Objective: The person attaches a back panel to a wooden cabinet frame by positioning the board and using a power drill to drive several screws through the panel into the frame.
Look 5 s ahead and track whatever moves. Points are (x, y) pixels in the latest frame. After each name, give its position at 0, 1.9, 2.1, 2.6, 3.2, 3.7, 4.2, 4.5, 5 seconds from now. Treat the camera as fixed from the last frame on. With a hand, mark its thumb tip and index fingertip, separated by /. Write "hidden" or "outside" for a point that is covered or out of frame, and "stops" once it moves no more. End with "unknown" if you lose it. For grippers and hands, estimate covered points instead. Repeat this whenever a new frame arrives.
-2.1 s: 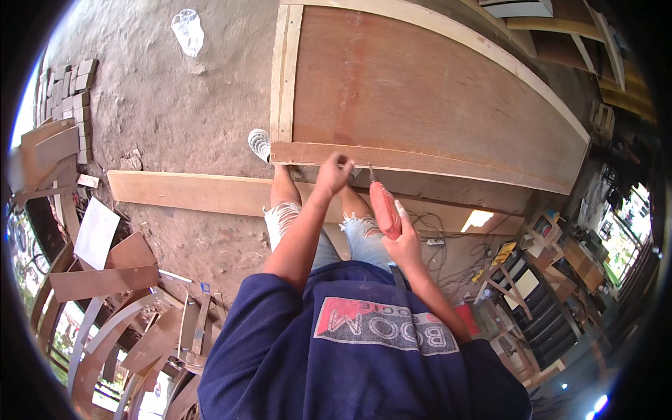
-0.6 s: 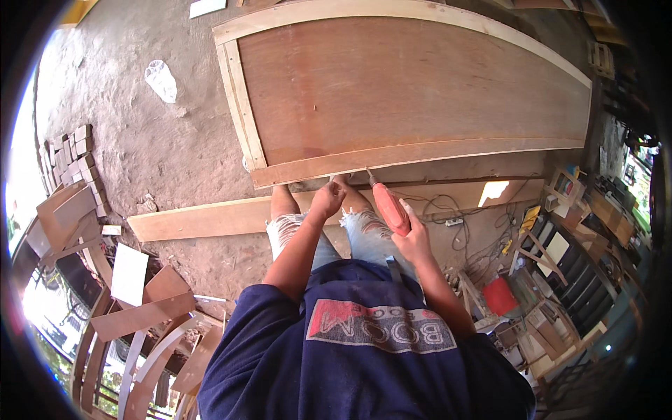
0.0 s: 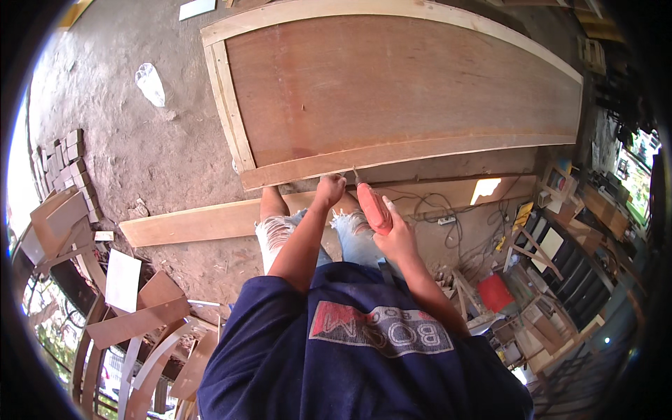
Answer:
orange power drill: (374, 208) (444, 202) (440, 198) (452, 197) (449, 198) (471, 202) (497, 188) (504, 186) (509, 179)
left hand: (346, 178)/(343, 182) (314, 129)/(306, 121) (306, 160)/(299, 154) (306, 173)/(300, 168) (400, 172)/(399, 176) (402, 156)/(401, 159) (381, 134)/(381, 140) (352, 121)/(346, 126) (382, 166)/(379, 169)
right hand: (380, 231)/(387, 198) (443, 225)/(454, 202) (441, 222)/(451, 199) (449, 217)/(449, 209) (453, 217)/(461, 190) (475, 222)/(482, 194) (501, 209)/(507, 190) (505, 203)/(510, 186) (510, 193)/(509, 185)

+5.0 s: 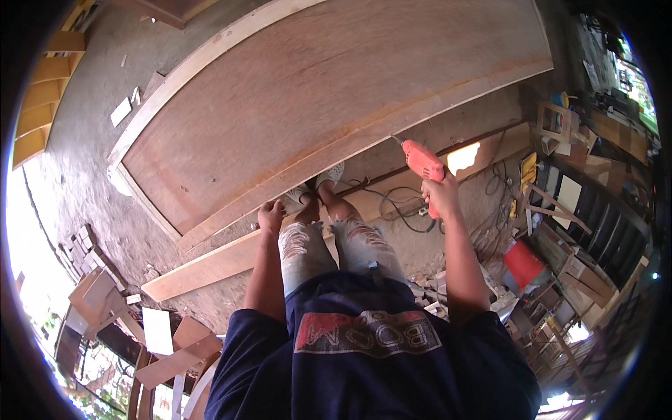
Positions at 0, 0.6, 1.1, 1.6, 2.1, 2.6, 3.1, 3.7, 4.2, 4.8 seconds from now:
orange power drill: (423, 163) (427, 164) (465, 163) (489, 136) (488, 130) (491, 129) (503, 126) (535, 108) (536, 105) (534, 102)
left hand: (277, 199)/(279, 202) (368, 153)/(372, 158) (379, 138)/(381, 146) (296, 129)/(297, 135) (355, 151)/(353, 155) (434, 125)/(434, 131) (434, 109)/(434, 112) (402, 77)/(398, 84) (432, 103)/(427, 108) (450, 103)/(443, 108)
right hand: (427, 182)/(426, 170) (436, 181)/(440, 153) (476, 180)/(475, 156) (497, 156)/(497, 136) (495, 147)/(495, 127) (498, 144)/(500, 124) (510, 143)/(507, 117) (540, 124)/(539, 107) (543, 120)/(541, 104) (538, 113)/(537, 102)

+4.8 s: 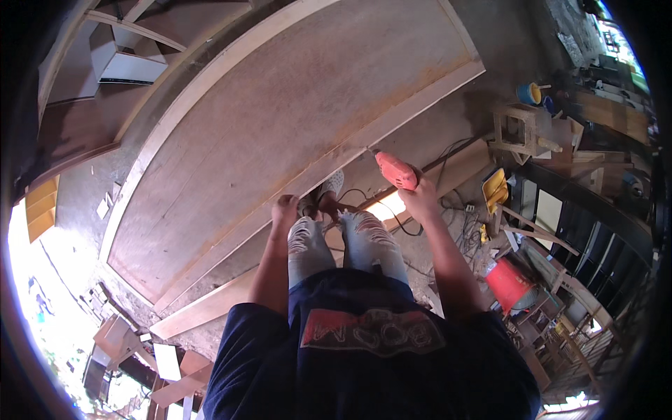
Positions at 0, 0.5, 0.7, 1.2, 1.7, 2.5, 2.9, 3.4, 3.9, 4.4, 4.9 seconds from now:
orange power drill: (397, 171) (398, 177) (405, 176) (466, 141) (476, 121) (481, 117) (480, 121) (505, 103) (518, 87) stops
left hand: (297, 195)/(297, 198) (357, 151)/(362, 153) (355, 150)/(358, 151) (328, 149)/(331, 152) (329, 136)/(314, 138) (428, 106)/(429, 109) (430, 103)/(430, 106) (387, 78)/(386, 80) (387, 102)/(382, 105) (424, 94)/(416, 97) (471, 85)/(469, 86)
right hand: (402, 186)/(406, 167) (410, 196)/(411, 165) (415, 196)/(413, 165) (474, 161)/(473, 137) (485, 137)/(484, 118) (489, 133)/(489, 112) (491, 142)/(488, 118) (514, 120)/(512, 100) (523, 99)/(521, 86) (525, 95)/(522, 82) (526, 94)/(520, 77)

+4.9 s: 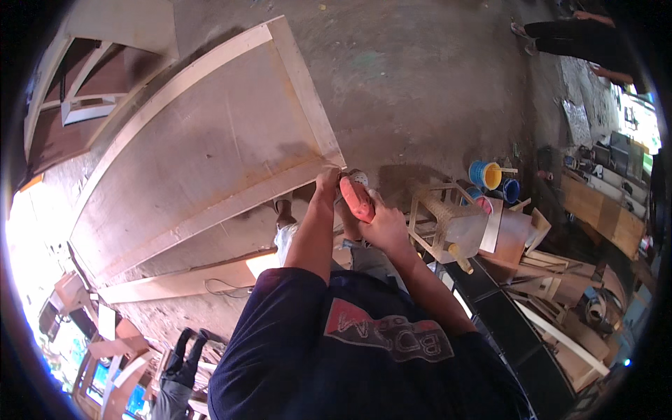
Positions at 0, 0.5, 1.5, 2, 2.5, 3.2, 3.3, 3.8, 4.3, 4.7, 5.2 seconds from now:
orange power drill: (357, 198) (372, 204) (356, 176) (354, 177) (352, 173) (356, 180) (357, 182) (359, 185) (330, 113) (320, 87) (323, 82)
small metal screw: hidden hidden hidden hidden hidden (330, 150) (333, 151) (335, 153) (225, 129) stops
left hand: (341, 175)/(340, 175) (332, 164)/(337, 169) (285, 188)/(284, 188) (289, 181)/(290, 183) (304, 172)/(306, 174) (334, 147)/(338, 148) (334, 148)/(339, 149) (332, 144)/(336, 146) (238, 162)/(238, 161) (252, 217)/(254, 219) (252, 204)/(254, 205)
right hand: (362, 219)/(369, 189) (383, 227)/(387, 193) (366, 196)/(367, 165) (364, 197)/(367, 166) (364, 193)/(366, 166) (366, 203)/(372, 172) (366, 204)/(372, 172) (366, 209)/(375, 176) (341, 138)/(344, 111) (326, 106)/(327, 95) (329, 98)/(329, 88)

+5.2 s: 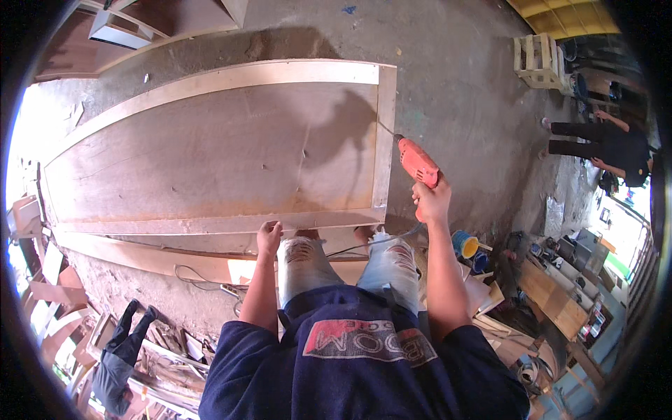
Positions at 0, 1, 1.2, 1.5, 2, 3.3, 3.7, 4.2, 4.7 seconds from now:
orange power drill: (419, 164) (417, 145) (424, 144) (421, 148) (426, 147) (419, 86) (412, 69) (408, 64) (408, 71)
small metal screw: hidden hidden hidden hidden (384, 136) (297, 138) stops
left hand: (278, 222)/(277, 222) (372, 171)/(368, 172) (373, 163)/(369, 165) (379, 145)/(384, 145) (377, 138)/(382, 138) (306, 156)/(300, 159) (320, 173)/(316, 175) (326, 167)/(324, 169) (325, 167)/(323, 168)
right hand: (420, 182)/(420, 171) (431, 158)/(427, 137) (433, 158)/(430, 137) (433, 167)/(433, 141) (439, 166)/(438, 131) (431, 102)/(429, 80) (422, 78)/(422, 65) (419, 75)/(416, 60) (418, 82)/(417, 63)

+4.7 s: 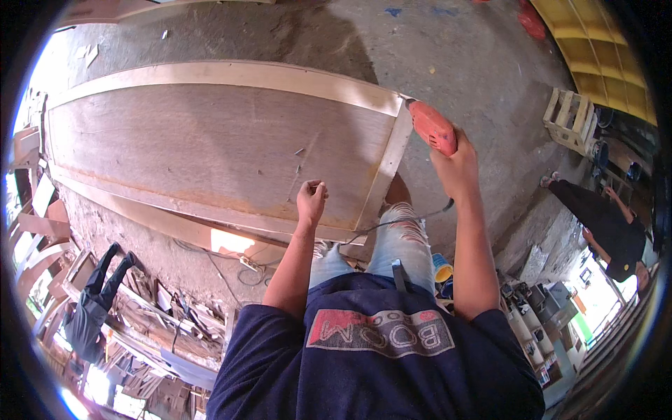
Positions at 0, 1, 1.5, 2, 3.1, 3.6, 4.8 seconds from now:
orange power drill: (433, 128) (436, 120) (440, 124) (461, 138) (330, 85) (325, 88) (380, 113)
left hand: (322, 182)/(321, 181) (322, 179)/(322, 179) (394, 114)/(390, 101) (398, 97)/(393, 94) (305, 169)/(268, 138) unknown
right hand: (437, 146)/(445, 121) (447, 140)/(449, 122) (448, 144)/(451, 125) (466, 164)/(467, 144) (342, 102)/(343, 80) (336, 106)/(338, 80) (393, 141)/(388, 122)

